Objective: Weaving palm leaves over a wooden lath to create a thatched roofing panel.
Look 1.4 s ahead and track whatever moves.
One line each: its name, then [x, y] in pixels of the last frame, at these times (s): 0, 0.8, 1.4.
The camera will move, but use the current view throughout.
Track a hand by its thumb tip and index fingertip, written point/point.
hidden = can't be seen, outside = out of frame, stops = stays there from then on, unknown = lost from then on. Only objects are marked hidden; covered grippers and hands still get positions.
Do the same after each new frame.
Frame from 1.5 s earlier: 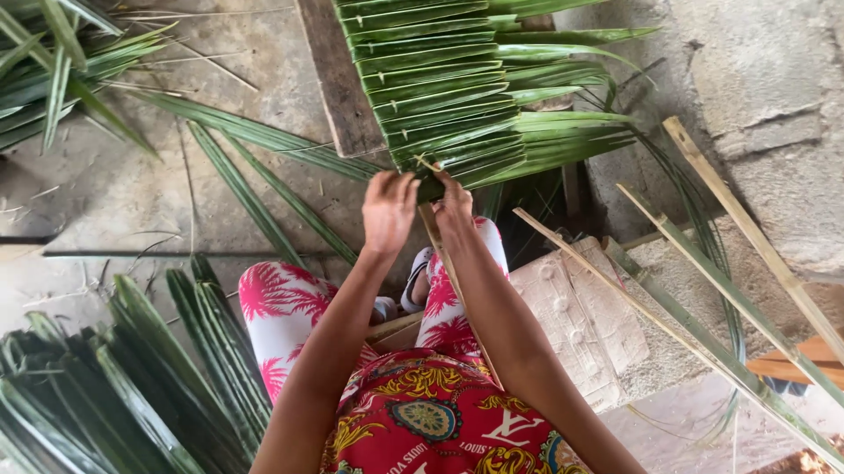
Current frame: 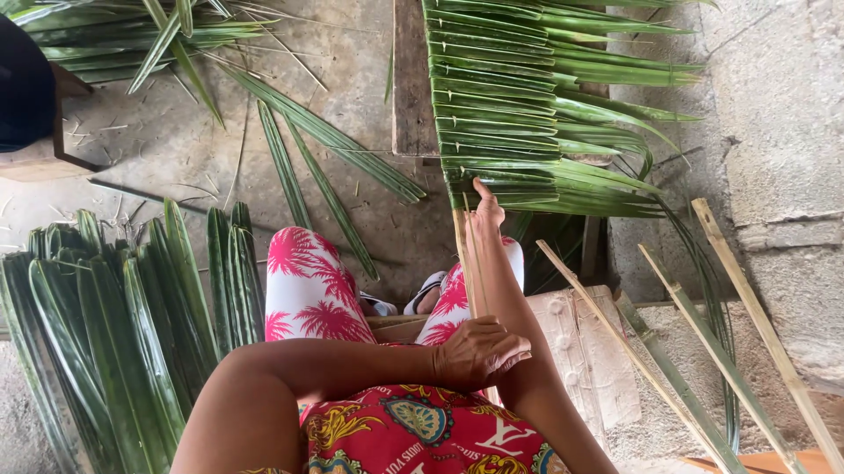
left hand: [521, 357]/[523, 351] [534, 366]/[527, 362] [523, 338]/[533, 289]
right hand: [472, 176]/[482, 191] [472, 173]/[480, 192] [478, 184]/[481, 210]

